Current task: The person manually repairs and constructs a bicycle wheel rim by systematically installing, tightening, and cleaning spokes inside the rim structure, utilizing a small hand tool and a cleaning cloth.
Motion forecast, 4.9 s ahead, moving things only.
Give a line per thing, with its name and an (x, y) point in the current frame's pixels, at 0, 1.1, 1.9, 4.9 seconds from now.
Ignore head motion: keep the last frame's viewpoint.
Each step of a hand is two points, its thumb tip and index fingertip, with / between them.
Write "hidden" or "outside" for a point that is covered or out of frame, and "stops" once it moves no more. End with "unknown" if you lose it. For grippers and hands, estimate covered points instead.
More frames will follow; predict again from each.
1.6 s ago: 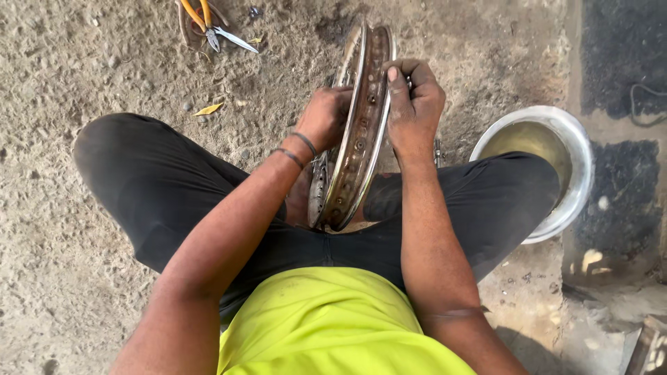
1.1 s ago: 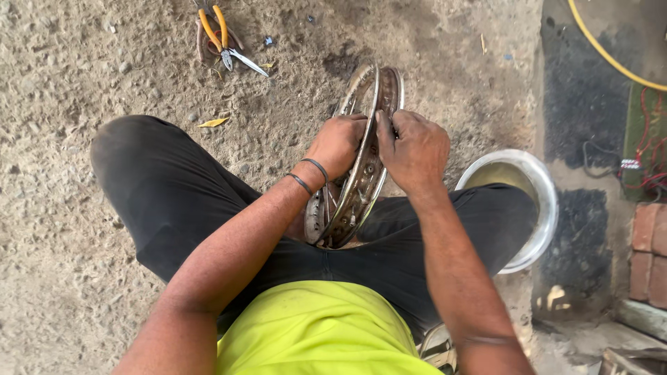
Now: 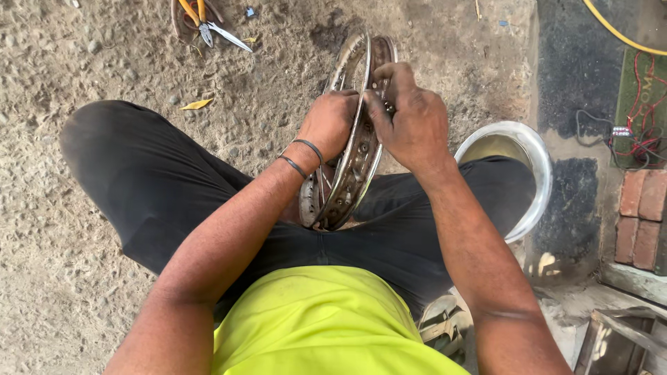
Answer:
small open-end wrench: (388, 105) (380, 113) (419, 73) hidden
left hand: (358, 110)/(359, 108) (359, 117)/(360, 115) (330, 103)/(353, 76) (347, 104)/(338, 118)
right hand: (368, 101)/(380, 74) (366, 103)/(374, 93) (396, 72)/(406, 70) (452, 138)/(449, 139)

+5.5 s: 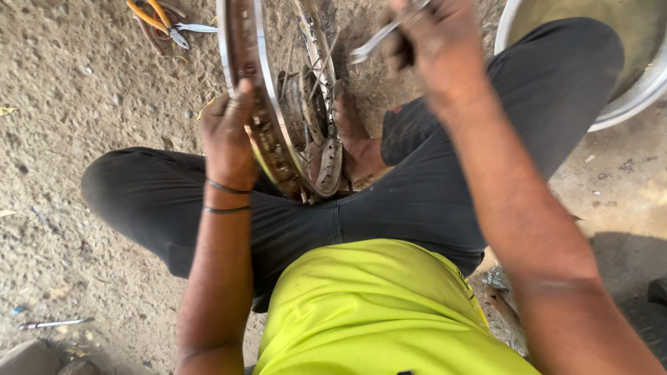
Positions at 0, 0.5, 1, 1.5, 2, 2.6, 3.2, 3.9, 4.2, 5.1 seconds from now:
spoked metal wheel rim: (281, 89) (274, 84) (272, 81) (274, 81) (273, 78) (284, 80) (286, 83) (267, 86) (288, 80) (287, 80)
small open-end wrench: (386, 33) (293, 85) (287, 90) (305, 69) (287, 53) (247, 73) (201, 96) (310, 63) (318, 63) (322, 58)
left hand: (241, 85)/(253, 104) (233, 65)/(257, 84) (244, 60)/(264, 74) (252, 60)/(273, 70) (248, 70)/(228, 42) (239, 52)/(243, 52) (185, 99)/(202, 104) (243, 43)/(245, 56) (274, 48)/(288, 72) (275, 55)/(293, 74)
right hand: (398, 13)/(390, 28) (305, 80)/(296, 77) (287, 94)/(289, 90) (309, 68)/(309, 63) (294, 46)/(279, 60) (283, 51)/(277, 59) (296, 35)/(291, 41) (310, 55)/(300, 51) (311, 66)/(300, 66) (324, 52)/(319, 45)

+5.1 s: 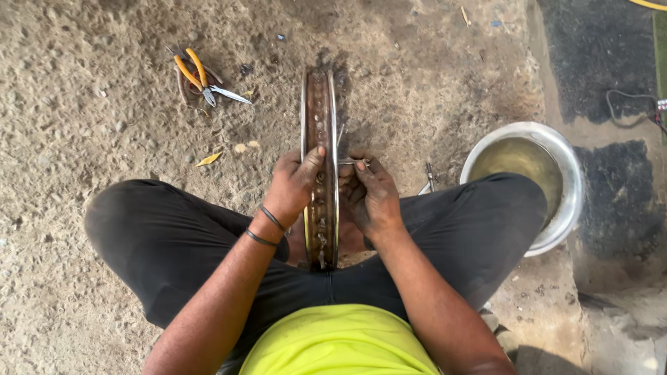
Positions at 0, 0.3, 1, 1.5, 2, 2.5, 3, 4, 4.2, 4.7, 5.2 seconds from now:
spoked metal wheel rim: (321, 169) (318, 166) (327, 174) (325, 166) (328, 172) (318, 170) (310, 169) (307, 166) (308, 164) (308, 163) (316, 163)
small open-end wrench: (352, 161) (342, 150) (301, 183) (273, 168) (383, 143) hidden hidden (343, 181) (342, 175) (340, 160) (323, 175)
left hand: (320, 150)/(326, 166) (317, 153)/(309, 138) (309, 202)/(301, 179) (263, 177)/(270, 170) (327, 150)/(314, 136) (317, 157)/(321, 175) (300, 164)/(310, 169) (306, 169)/(316, 175) (307, 167)/(317, 174) (308, 165)/(318, 165) (318, 169)/(307, 136)
right hand: (357, 158)/(351, 152) (350, 148)/(328, 152) (336, 148)/(326, 149) (358, 144)/(349, 150) (375, 152)/(372, 135) (336, 176)/(334, 167) (326, 194)/(328, 191) (333, 182)/(338, 181) (341, 186)/(341, 183) (341, 156)/(339, 152) (320, 153)/(312, 156)

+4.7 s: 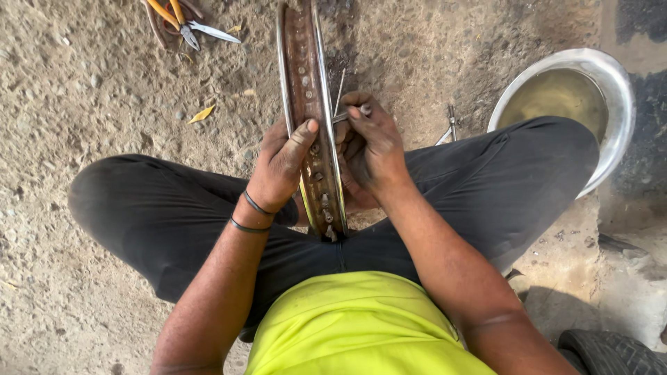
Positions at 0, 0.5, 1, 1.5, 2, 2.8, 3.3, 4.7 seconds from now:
spoked metal wheel rim: (312, 120) (321, 118) (328, 126) (329, 127) (329, 127) (324, 121) stops
small open-end wrench: (350, 114) (330, 135) (306, 162) (243, 168) (386, 98) (356, 132) hidden (361, 101)
left hand: (312, 124)/(324, 121) (324, 129)/(308, 86) (293, 175)/(295, 150) (254, 152)/(262, 140) (301, 120)/(304, 105) (316, 132)/(329, 119) (321, 131)/(327, 108) (328, 112)/(340, 123)
right hand: (351, 109)/(347, 102) (325, 104)/(316, 107) (333, 109)/(325, 106) (350, 115)/(347, 109) (375, 101)/(375, 106) (365, 134)/(366, 129) (375, 139)/(372, 134) (360, 105)/(354, 98)

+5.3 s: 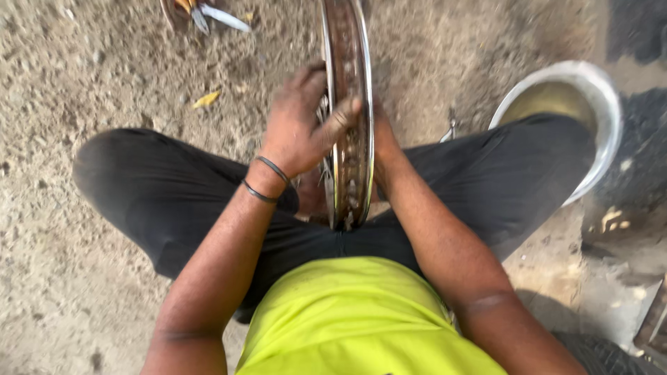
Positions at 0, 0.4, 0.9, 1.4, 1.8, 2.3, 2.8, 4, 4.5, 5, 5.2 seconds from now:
spoked metal wheel rim: (348, 109) (345, 115) (349, 101) (350, 114) (348, 113) (318, 119) (286, 117) (288, 118) (369, 111) (388, 125) (377, 125)
small open-end wrench: (338, 124) (311, 146) (354, 125) (392, 105) (366, 112) (332, 120) (296, 130) (301, 115) (347, 123) (392, 132) (409, 135)
left hand: (350, 104)/(328, 73) (308, 152)/(315, 138) (361, 155)/(365, 135) (327, 125)/(335, 104) (333, 120)/(341, 107) (280, 112)/(301, 109) (220, 98)/(247, 107) (260, 92)/(274, 108) (398, 56)/(393, 60) (412, 77)/(412, 79) (365, 86)/(370, 94)
right hand: (369, 89)/(343, 101) (356, 101)/(343, 103) (372, 139)/(373, 113) (392, 105)/(391, 97) (377, 116)/(375, 110) (345, 135)/(336, 128) (308, 132)/(299, 130) (309, 111)/(303, 108) (425, 85)/(410, 80) (440, 111)/(433, 102) (397, 123)/(393, 114)

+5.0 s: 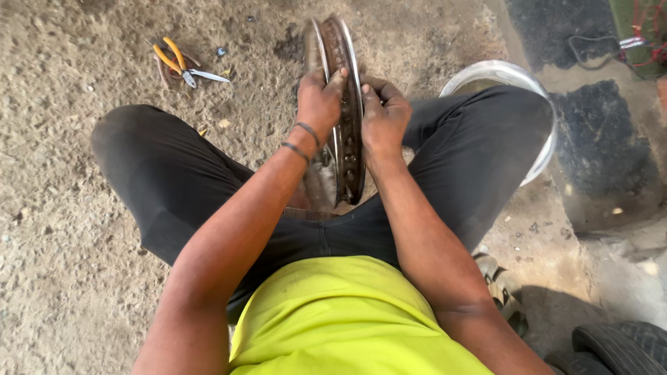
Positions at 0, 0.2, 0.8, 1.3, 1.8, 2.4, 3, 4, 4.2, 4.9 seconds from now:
spoked metal wheel rim: (336, 112) (324, 109) (342, 104) (357, 103) (299, 123) (290, 127) (286, 130) (298, 132) (300, 132) (294, 138)
small open-end wrench: (332, 106) (346, 107) (370, 94) (388, 84) (312, 112) (257, 118) (252, 104) (196, 97) (181, 96) hidden
left hand: (344, 70)/(347, 75) (308, 81)/(315, 89) (329, 73)/(335, 69) (352, 80)/(354, 83) (229, 112)/(253, 114) (219, 117)/(249, 123) (220, 125)/(243, 130) (229, 146)/(235, 147) (193, 110)/(198, 114) (246, 132)/(219, 103)
right hand: (368, 86)/(361, 81) (334, 98)/(329, 91) (354, 85)/(353, 87) (369, 88)/(364, 82) (304, 109)/(304, 112) (259, 115)/(255, 123) (258, 99)/(254, 109) (256, 117)/(254, 132) (261, 115)/(258, 124) (335, 109)/(334, 118)

